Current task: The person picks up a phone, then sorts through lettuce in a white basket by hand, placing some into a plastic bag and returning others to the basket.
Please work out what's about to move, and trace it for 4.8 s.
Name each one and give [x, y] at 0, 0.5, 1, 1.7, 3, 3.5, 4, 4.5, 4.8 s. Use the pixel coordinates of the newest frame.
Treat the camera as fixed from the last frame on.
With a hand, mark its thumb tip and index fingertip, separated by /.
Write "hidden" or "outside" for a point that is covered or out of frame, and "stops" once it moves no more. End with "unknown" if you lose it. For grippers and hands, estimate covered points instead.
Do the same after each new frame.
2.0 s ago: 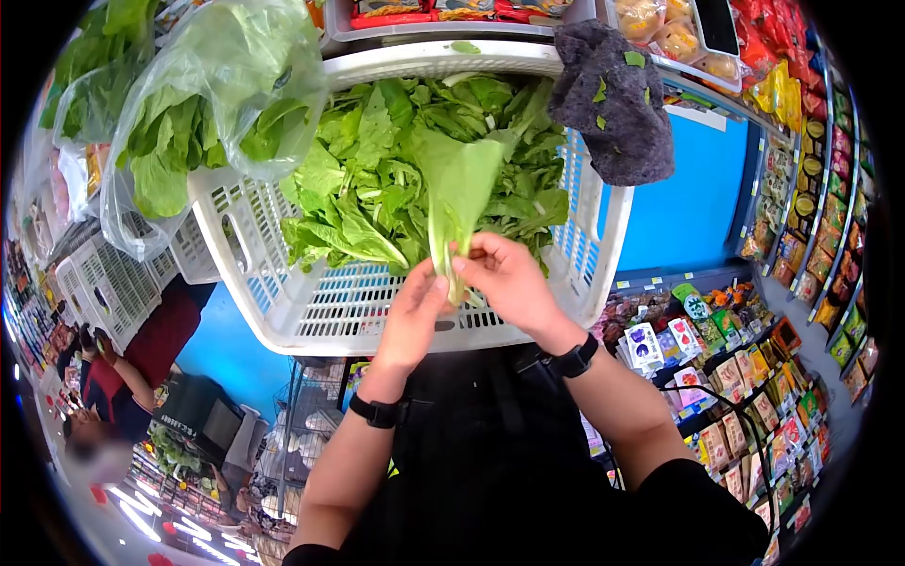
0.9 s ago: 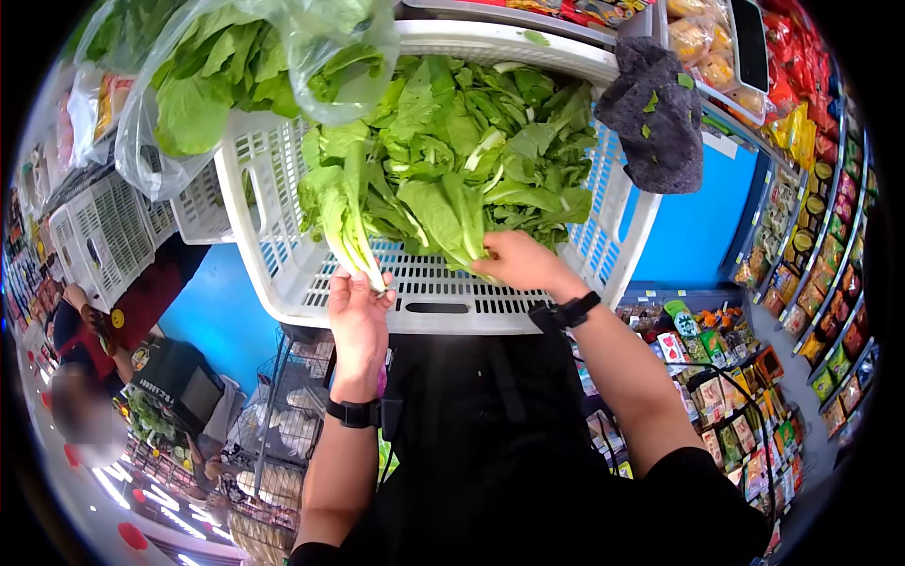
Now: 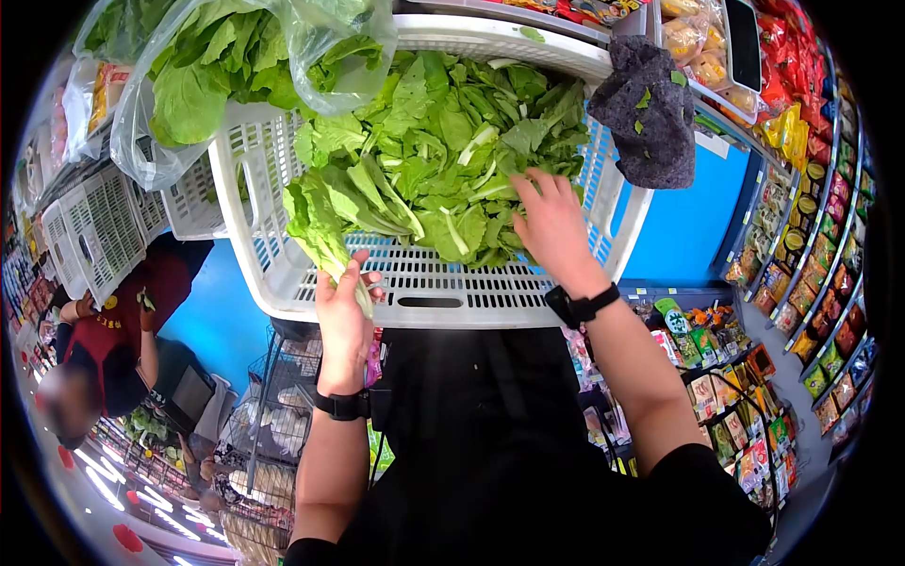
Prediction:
slender lettuce head: [322, 233] [306, 226] stops
long-stemmed lettuce stalk: [474, 149] [474, 149] [474, 149] [468, 148] [389, 276] [338, 306] [283, 193] [189, 207] [228, 185]
left hand: [350, 260]/[347, 246] [404, 258]/[379, 227] [431, 264]/[427, 248] [432, 269]/[434, 257] [440, 439]/[447, 421] [421, 475]/[430, 438] [289, 400]/[304, 392] [141, 295]/[152, 299] [194, 264]/[195, 253]
right hand: [523, 205]/[521, 181] [544, 204]/[544, 200] [519, 226]/[521, 216] [491, 147]/[474, 134] [548, 476]/[556, 456] [523, 505]/[522, 541] [477, 342]/[472, 320] [479, 230]/[492, 213] [498, 237]/[508, 219]

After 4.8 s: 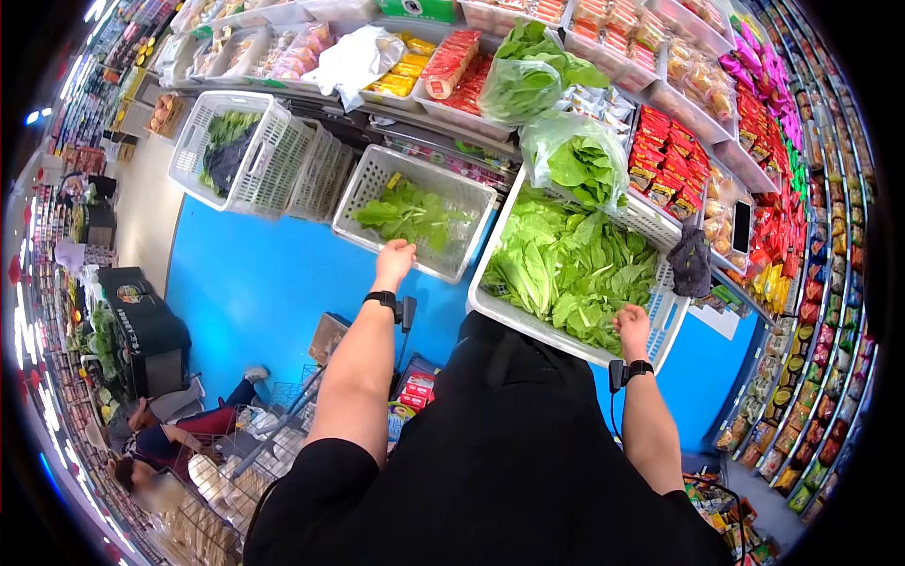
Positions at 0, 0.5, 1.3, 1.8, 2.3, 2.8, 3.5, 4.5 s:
slender lettuce head: [526, 269] [526, 269] [549, 266] [548, 256] [598, 255] [584, 240] [682, 256] [584, 160]
left hand: [411, 242]/[404, 239] [431, 298]/[432, 300] [507, 378]/[504, 378] [493, 381]/[490, 378] [587, 311]/[583, 298] [559, 296]/[560, 277] [558, 184]/[539, 167] [548, 182]/[549, 175]
right hand: [620, 308]/[623, 302] [628, 304]/[626, 301] [564, 305]/[557, 299] [553, 287]/[553, 279] [601, 307]/[591, 290] [583, 281]/[579, 268] [661, 256]/[660, 242] [566, 169]/[575, 176]

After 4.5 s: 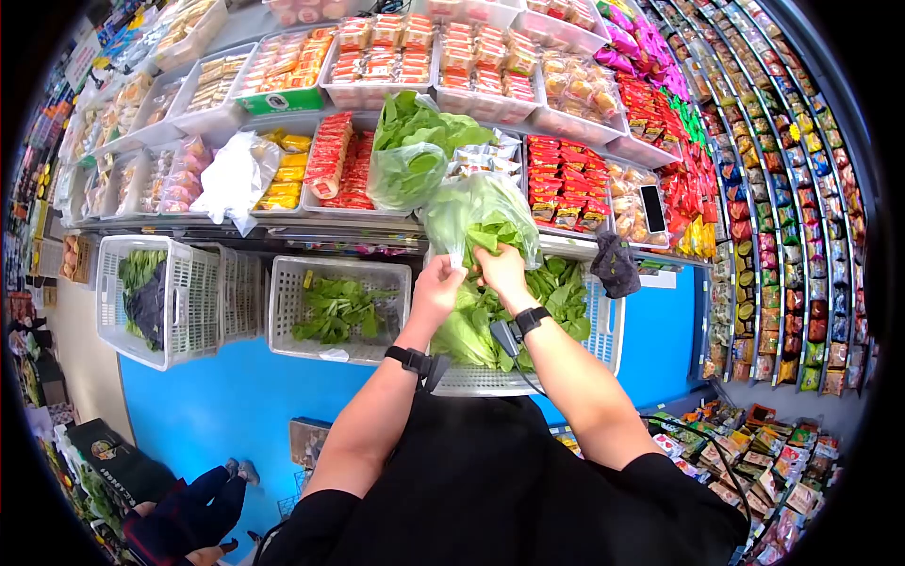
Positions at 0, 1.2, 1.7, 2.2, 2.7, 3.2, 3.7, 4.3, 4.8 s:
pale-stemmed lettuce head: hidden [459, 331] [462, 317] [532, 305] [555, 290] [548, 283] [561, 305] [537, 292] [497, 255]
left hand: [461, 268]/[460, 259] [408, 330]/[408, 323] [415, 360]/[415, 352] [532, 370]/[521, 369] [542, 354]/[527, 331] [530, 351]/[527, 326] [500, 345]/[515, 324] [454, 241]/[436, 238] [434, 230]/[429, 221]
right hand: [475, 249]/[485, 250] [471, 348]/[470, 344] [481, 344]/[480, 337] [543, 350]/[547, 333] [540, 338]/[543, 326] [573, 323]/[563, 296] [606, 296]/[572, 278] [541, 293]/[532, 278] [496, 252]/[495, 240]

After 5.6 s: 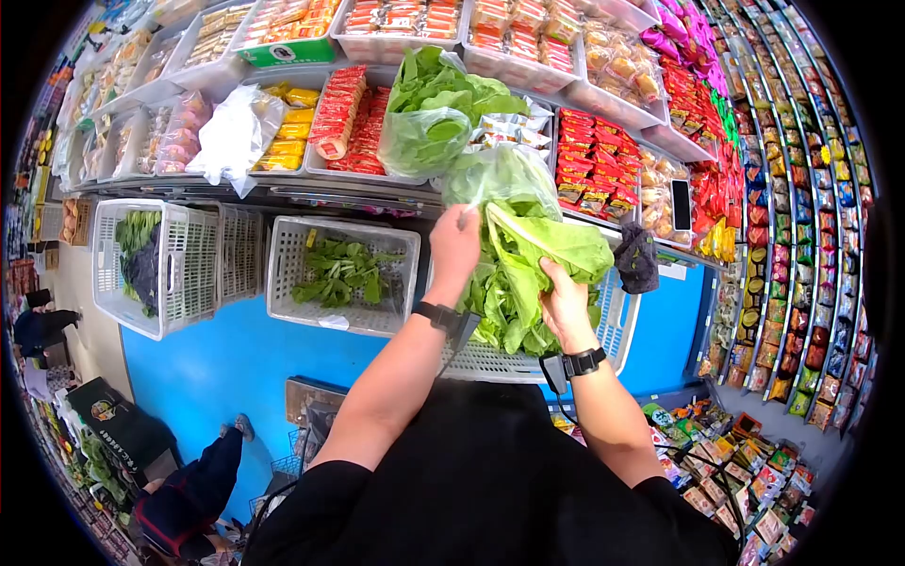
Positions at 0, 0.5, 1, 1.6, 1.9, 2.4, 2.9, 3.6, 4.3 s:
pale-stemmed lettuce head: [542, 255] [521, 225] [510, 216] [499, 221] [502, 211] [503, 217] hidden hidden hidden
clear plastic bag of lettuce: [499, 184] [501, 186] [501, 194] [500, 195] [500, 193] [499, 193] [498, 193] [498, 199] [556, 253]
left hand: [478, 209]/[475, 207] [471, 213]/[471, 209] [453, 208]/[459, 206] [461, 217]/[460, 208] [465, 220]/[461, 207] [450, 216]/[451, 203] [450, 218]/[447, 201] [445, 222]/[438, 231] [524, 217]/[516, 230]
right hand: [545, 256]/[549, 236] [509, 233]/[515, 222] [497, 234]/[502, 223] [473, 270]/[473, 227] [488, 239]/[487, 217] [458, 252]/[461, 220] [455, 228]/[461, 190] [578, 214]/[586, 221] [648, 270]/[658, 251]

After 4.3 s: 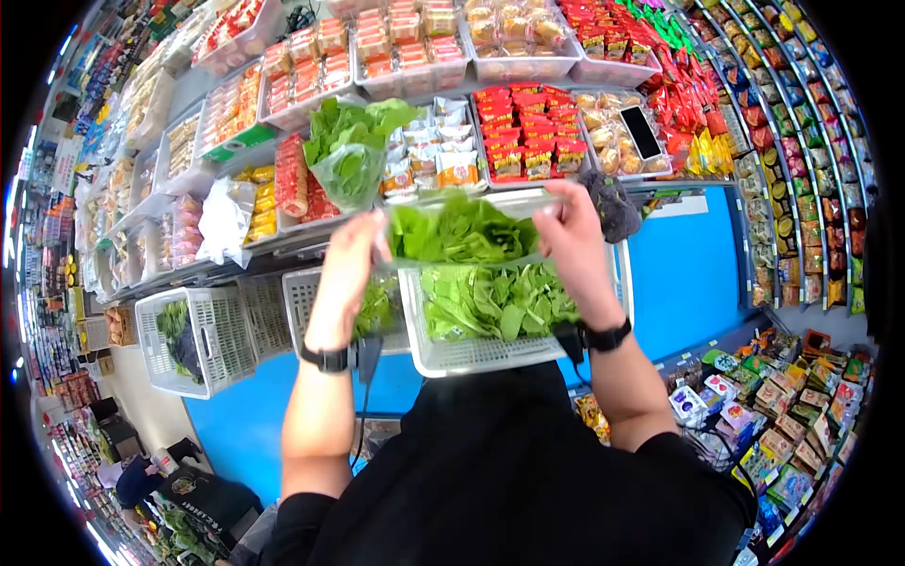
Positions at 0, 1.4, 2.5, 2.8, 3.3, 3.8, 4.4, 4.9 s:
broad-leaved lettuce head: hidden [452, 296] [453, 314] [450, 313] [470, 303] [467, 287] [552, 296] [559, 303]
yellowish lettuce leaf: hidden hidden hidden hidden hidden hidden [554, 313] [573, 405]
clear plastic bag of lettuce: [461, 229] [430, 193] [431, 207] stops
left hand: [378, 212]/[389, 225] [387, 240]/[385, 233] [410, 324]/[411, 332] [409, 323]/[412, 332] [399, 323]/[392, 321] [504, 342]/[498, 329] [585, 360]/[573, 348] [608, 376]/[592, 369]
right hand: [536, 210]/[547, 186] [485, 211]/[491, 194] [485, 326]/[481, 328] [480, 336]/[479, 336] [490, 322]/[487, 309] [519, 347]/[508, 309] [604, 366]/[594, 357] [604, 365]/[592, 354]

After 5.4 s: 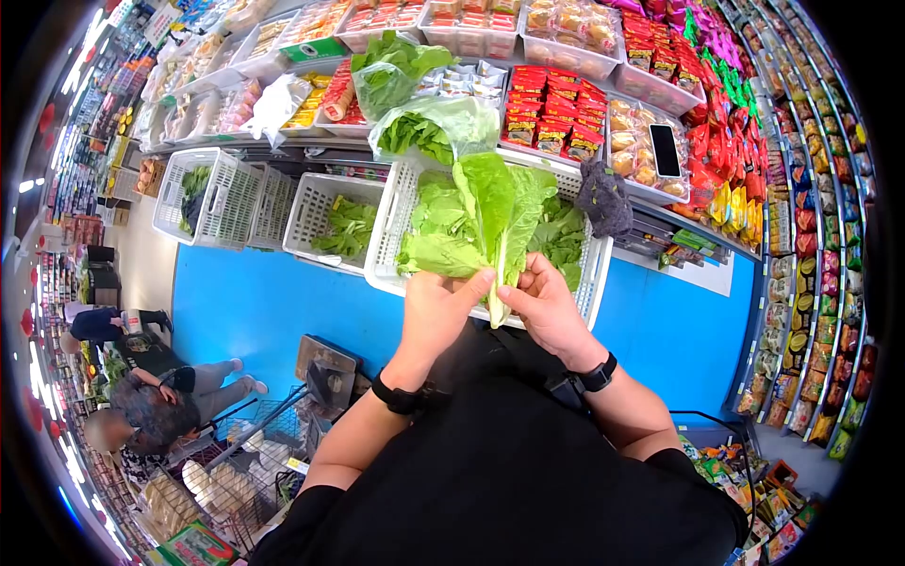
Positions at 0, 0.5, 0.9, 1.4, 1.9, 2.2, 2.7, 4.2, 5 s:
broad-leaved lettuce head: [501, 226] [521, 203] [541, 189] [536, 180] [524, 178] [527, 179] [515, 179] [458, 187] [448, 173]
yellowish lettuce leaf: [441, 256] [432, 247] [397, 242] [400, 255] [388, 249] [395, 247] [402, 248] [289, 174] [289, 174]
left hand: [486, 270]/[482, 267] [479, 262]/[481, 250] [463, 256]/[464, 252] [397, 233]/[396, 228] [390, 231]/[389, 225] [393, 230]/[392, 224] [398, 229]/[396, 221] [386, 181]/[403, 177] [387, 167]/[398, 157]
right hand: [500, 283]/[503, 262] [495, 260]/[502, 236] [504, 235]/[516, 225] [507, 218]/[517, 211] [498, 215]/[512, 210] [503, 217]/[513, 209] [504, 220]/[511, 209] [381, 204]/[385, 205] [415, 161]/[419, 153]

